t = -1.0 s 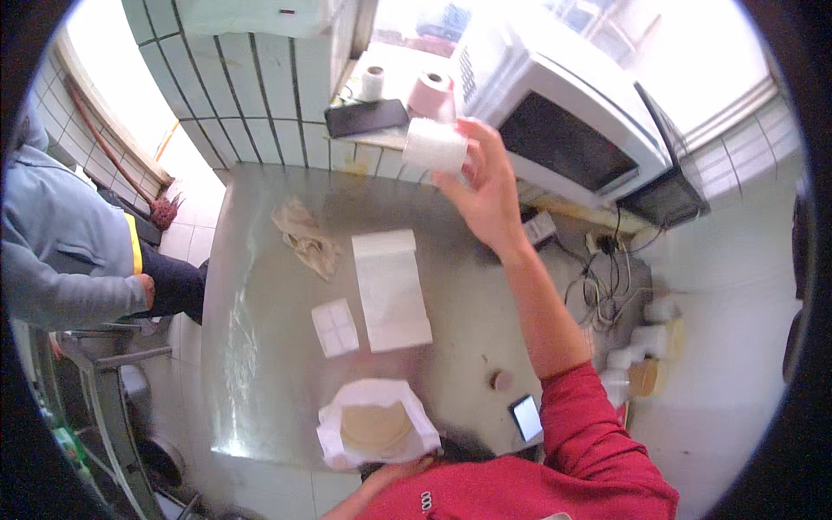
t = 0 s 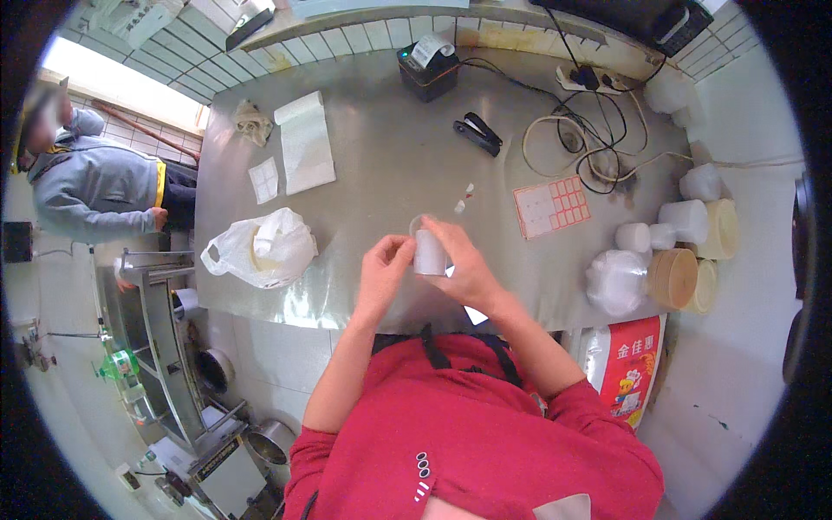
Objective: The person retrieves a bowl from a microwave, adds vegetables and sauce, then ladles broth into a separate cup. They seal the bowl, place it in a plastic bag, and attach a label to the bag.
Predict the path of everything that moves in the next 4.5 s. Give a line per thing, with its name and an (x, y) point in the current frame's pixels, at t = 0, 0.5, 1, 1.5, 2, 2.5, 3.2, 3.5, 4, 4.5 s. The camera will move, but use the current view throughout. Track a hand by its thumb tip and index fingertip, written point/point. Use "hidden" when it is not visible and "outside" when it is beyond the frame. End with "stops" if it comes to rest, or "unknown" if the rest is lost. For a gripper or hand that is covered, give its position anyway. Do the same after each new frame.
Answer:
small roll of clear plastic film: (430, 252) (455, 231) (445, 228) (450, 234) (442, 221) (424, 230) (415, 235) (426, 244) (437, 247) (426, 251)
small clear sauce cup: (419, 227) (419, 227) (427, 238) (429, 225) (422, 215) (410, 219) (407, 212) (422, 237) (427, 230) (422, 223)
left hand: (412, 250)/(410, 237) (428, 222)/(426, 224) (420, 223)/(424, 220) (421, 213)/(417, 214) (417, 197)/(423, 205) (409, 198)/(413, 201) (393, 201)/(402, 200) (424, 215)/(430, 224) (417, 210)/(425, 216) (416, 199)/(425, 206)
right hand: (425, 273)/(427, 222) (451, 253)/(448, 219) (446, 243)/(433, 231) (450, 236)/(442, 221) (442, 223)/(435, 212) (428, 232)/(422, 219) (424, 236)/(420, 216) (436, 232)/(427, 224) (448, 232)/(440, 224) (444, 241)/(439, 225)

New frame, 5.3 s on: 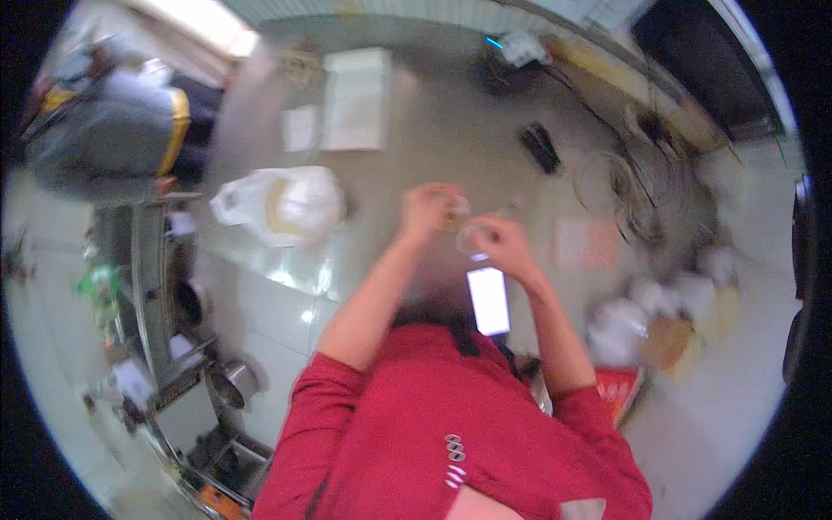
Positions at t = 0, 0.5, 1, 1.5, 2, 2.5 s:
small roll of clear plastic film: (472, 239) (504, 184) (460, 186) stops
small clear sauce cup: (452, 213) (456, 234) (463, 236) (463, 237) hidden hidden
left hand: (448, 197)/(452, 194) (454, 221)/(447, 207) (465, 248)/(463, 217) (467, 246)/(464, 215) (468, 249)/(467, 218) (484, 249)/(477, 216)
right hand: (473, 251)/(468, 245) (514, 189)/(515, 189) (468, 235)/(471, 236) (464, 237)/(470, 240) (468, 236)/(471, 245) (481, 230)/(485, 233)

